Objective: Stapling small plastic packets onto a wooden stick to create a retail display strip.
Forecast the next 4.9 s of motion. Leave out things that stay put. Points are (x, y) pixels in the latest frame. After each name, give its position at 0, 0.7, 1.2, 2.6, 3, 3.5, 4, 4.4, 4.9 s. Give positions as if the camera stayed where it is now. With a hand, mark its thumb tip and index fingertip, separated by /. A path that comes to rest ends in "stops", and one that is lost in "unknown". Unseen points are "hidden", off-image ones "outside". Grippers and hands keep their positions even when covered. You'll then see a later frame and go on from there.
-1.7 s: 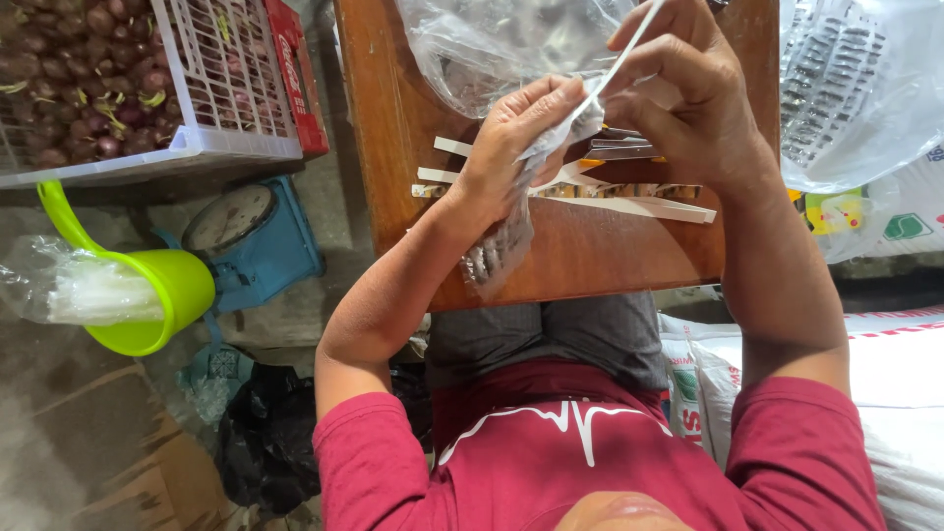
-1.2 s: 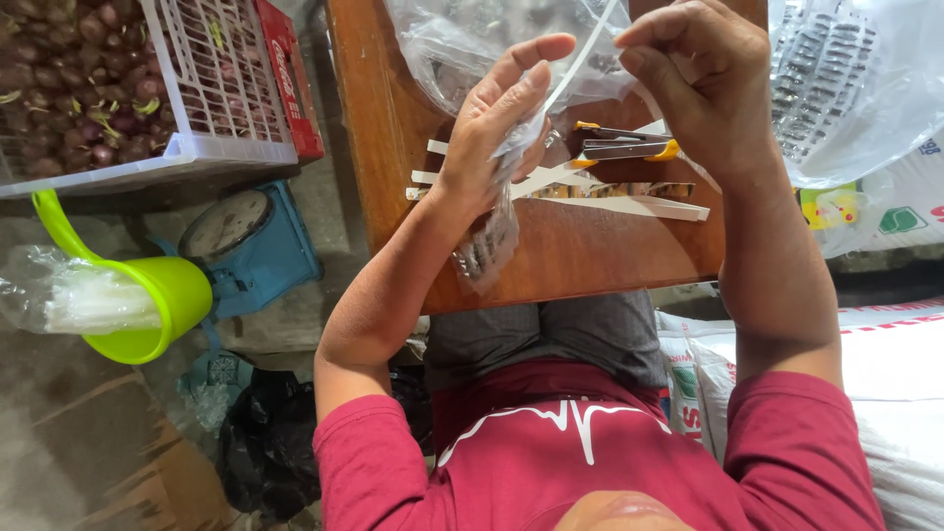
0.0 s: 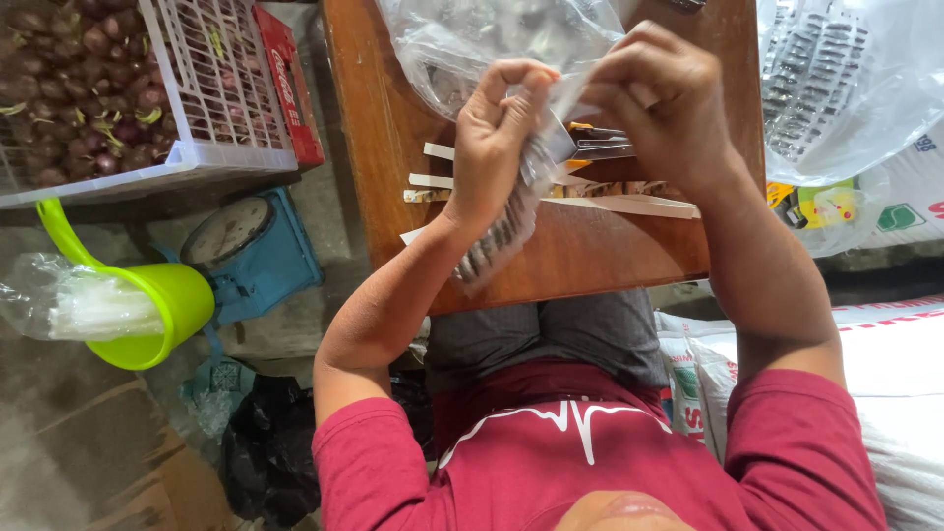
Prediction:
stick with strip of plastic packets: (524, 184) (527, 173) (537, 180) (562, 174) (566, 170) (568, 171) (555, 173) (546, 169) (558, 172)
small clear packet of dark spice: (578, 91) (637, 123) (583, 88) (607, 86) (626, 83) (586, 119) (600, 128) (610, 116) (627, 86)
left hand: (537, 89)/(551, 91) (532, 74)/(534, 97) (544, 83)/(551, 58) (589, 128)/(582, 79) (586, 127)/(582, 79) (578, 106)/(559, 48) (575, 110)/(557, 60) (567, 110)/(553, 63) (576, 120)/(569, 61)
right hand: (581, 79)/(591, 90) (637, 100)/(632, 100) (591, 75)/(599, 64) (603, 70)/(613, 57) (630, 57)/(648, 59) (606, 112)/(616, 104) (606, 116)/(614, 115) (610, 121)/(623, 104) (621, 67)/(639, 60)

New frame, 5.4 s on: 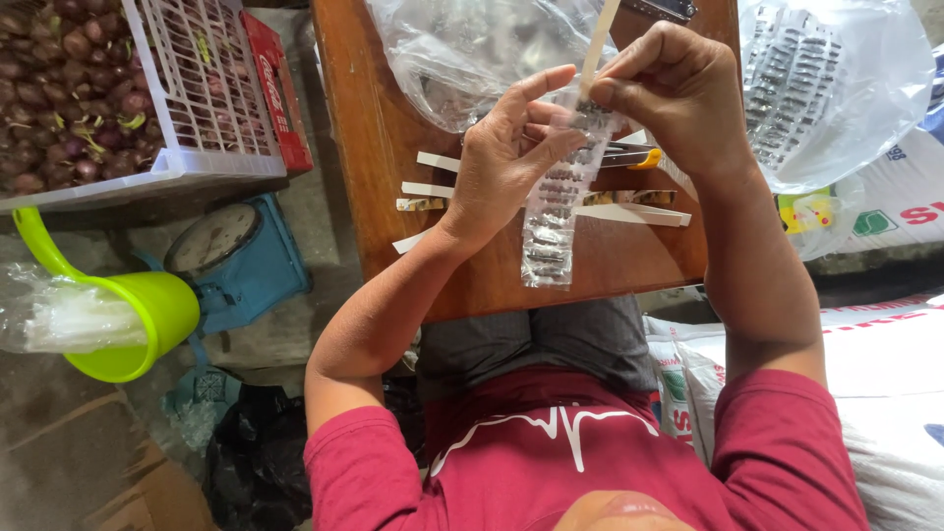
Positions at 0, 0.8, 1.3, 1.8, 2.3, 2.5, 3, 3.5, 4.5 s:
stick with strip of plastic packets: (561, 183) (562, 181) (561, 179) (557, 181) (557, 176) (555, 175) (552, 173) (538, 164) (549, 175)
small clear packet of dark spice: (593, 103) (587, 112) (587, 108) (574, 114) (582, 105) (582, 103) (580, 101) (552, 82) (566, 99)
left hand: (582, 138)/(568, 72) (584, 143)/(571, 77) (566, 118)/(573, 98) (570, 120)/(572, 118) (565, 117)/(568, 114) (565, 115)/(567, 117) (561, 113)/(563, 112) (534, 94)/(537, 92) (537, 103)/(556, 105)
right hand: (589, 90)/(613, 86) (579, 90)/(607, 84) (578, 86)/(607, 78) (567, 94)/(596, 90) (602, 58)/(611, 56) (608, 59)/(611, 60) (593, 70)/(611, 78) (589, 61)/(601, 65) (573, 75)/(590, 92)

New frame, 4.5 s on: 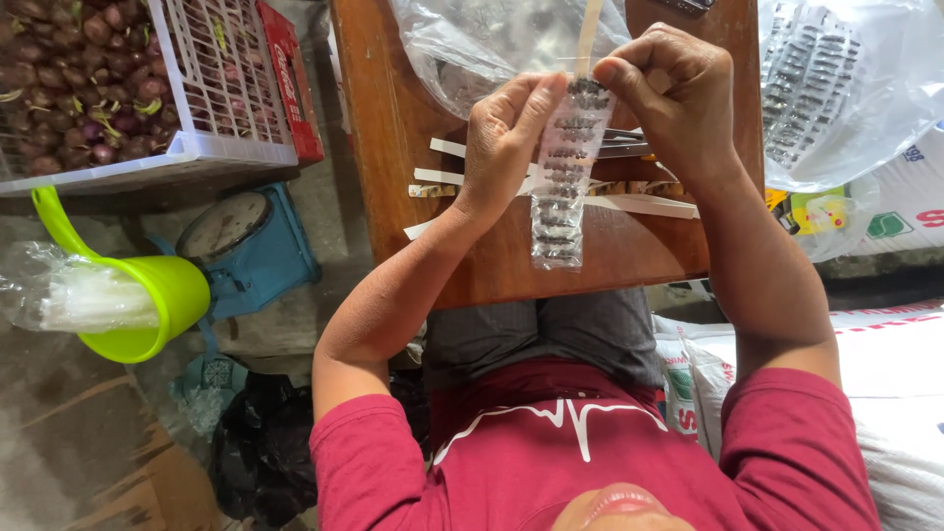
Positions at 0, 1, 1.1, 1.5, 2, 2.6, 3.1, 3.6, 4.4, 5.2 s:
stick with strip of plastic packets: (565, 162) (543, 159) (543, 160) (540, 149) (544, 161) (542, 168) (543, 167) (546, 166) (544, 188) (538, 190)
yellow and black stapler: (622, 145) (622, 145) (622, 145) (622, 145) (636, 128) (671, 21) (647, 5) (657, 7) (639, 40) (624, 43)
left hand: (556, 88)/(574, 92) (556, 77)/(555, 82) (560, 79)/(559, 81) (540, 74)/(541, 77) (545, 86)/(550, 88) (553, 92)/(555, 88) (556, 88)/(553, 91) (564, 90)/(560, 94) (576, 111)/(574, 94) (569, 108)/(571, 96)
right hand: (592, 61)/(609, 80) (595, 52)/(602, 54) (592, 48)/(602, 63) (653, 88)/(660, 102) (619, 161)/(629, 119) (610, 91)/(622, 15) (590, 75)/(607, 15) (590, 97)/(611, 20) (582, 126)/(589, 72) (574, 120)/(589, 80)

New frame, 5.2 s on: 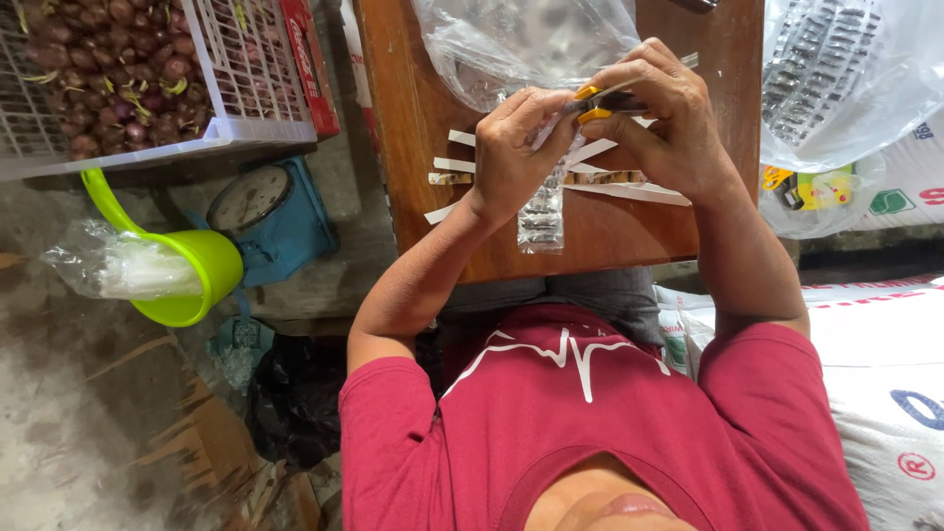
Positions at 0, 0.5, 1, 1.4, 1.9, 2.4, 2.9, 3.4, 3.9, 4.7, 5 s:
stick with strip of plastic packets: (546, 184) (544, 167) (509, 130) (508, 132) (509, 122) (533, 163) (541, 167) (540, 167) (562, 170) stops
yellow and black stapler: (609, 103) (644, 113) (633, 146) stops
small clear packet of dark spice: hidden hidden hidden hidden hidden (591, 96) (595, 96) (600, 88) (599, 86) (644, 56) (626, 90)
left hand: (574, 112)/(576, 103) (561, 100)/(563, 96) (483, 63)/(481, 45) (491, 60)/(486, 41) (476, 49)/(473, 21) (532, 88)/(552, 77) (568, 98)/(564, 93) (563, 96)/(570, 76) (584, 117)/(568, 47) (579, 110)/(566, 65) (579, 108)/(563, 56)
right hand: (579, 125)/(592, 90) (620, 141)/(621, 95) (592, 113)/(601, 109) (545, 131)/(567, 50) (576, 117)/(586, 51) (591, 105)/(604, 65) (581, 102)/(595, 67) (600, 75)/(613, 74) (601, 70)/(602, 50) (658, 38)/(678, 32) (645, 77)/(616, 68)

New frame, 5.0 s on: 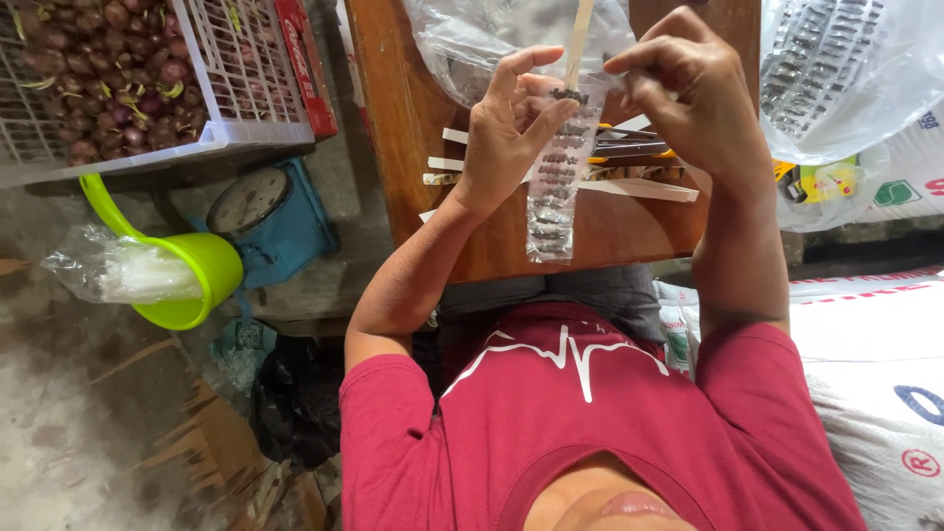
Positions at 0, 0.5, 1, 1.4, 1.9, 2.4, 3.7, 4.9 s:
stick with strip of plastic packets: (559, 165) (561, 167) (557, 164) (555, 162) (552, 158) (552, 161) (537, 168) (549, 163)
small clear packet of dark spice: (619, 89) (613, 68) (612, 64) (607, 65) (640, 48) (618, 83) (579, 104) hidden
left hand: (572, 107)/(555, 55) (590, 127)/(567, 50) (588, 122)/(568, 47) (576, 113)/(565, 47) (568, 108)/(557, 42) (571, 107)/(559, 40) (566, 94)/(565, 89) (546, 96)/(546, 56)
right hand: (639, 75)/(609, 66) (623, 71)/(624, 77) (613, 75)/(616, 78) (608, 77)/(613, 83) (649, 56)/(661, 2) (630, 70)/(625, 76) (582, 101)/(583, 87) (649, 66)/(654, 84)

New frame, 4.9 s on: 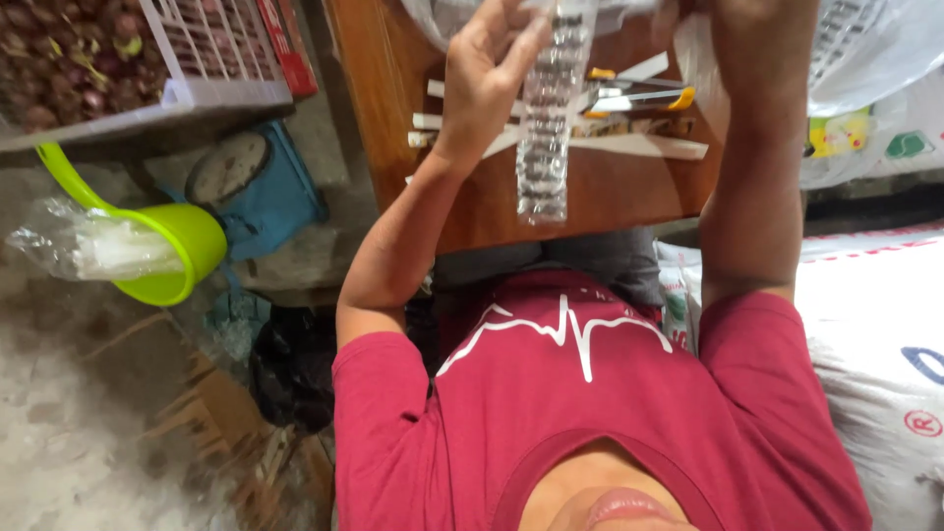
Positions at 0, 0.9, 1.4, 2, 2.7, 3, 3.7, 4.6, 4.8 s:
stick with strip of plastic packets: (549, 111) (566, 121) (566, 124) (558, 130) (560, 125) (550, 117) (550, 127) (546, 146) (545, 147)
yellow and black stapler: (637, 94) (637, 94) (637, 94) (637, 94) (637, 94) (637, 94) (669, 2) (624, 40) (617, 40)
small clear packet of dark spice: hidden (609, 30) (606, 40) (587, 42) (586, 38) hidden hidden hidden hidden
left hand: (545, 29)/outside (582, 65)/outside (574, 74)/outside (587, 50)/(587, 37) (582, 45)/(585, 41) (563, 34)/(562, 23) (574, 50)/(575, 35) (580, 62)/(582, 39) (572, 59)/(577, 34)
right hand: outside/(670, 13) (603, 10)/(610, 5) (602, 15)/(614, 16) (586, 16)/(600, 22) (608, 7)/(620, 13) (610, 98)/(627, 59) (627, 43)/outside (588, 63)/(597, 19) (583, 63)/(601, 16)

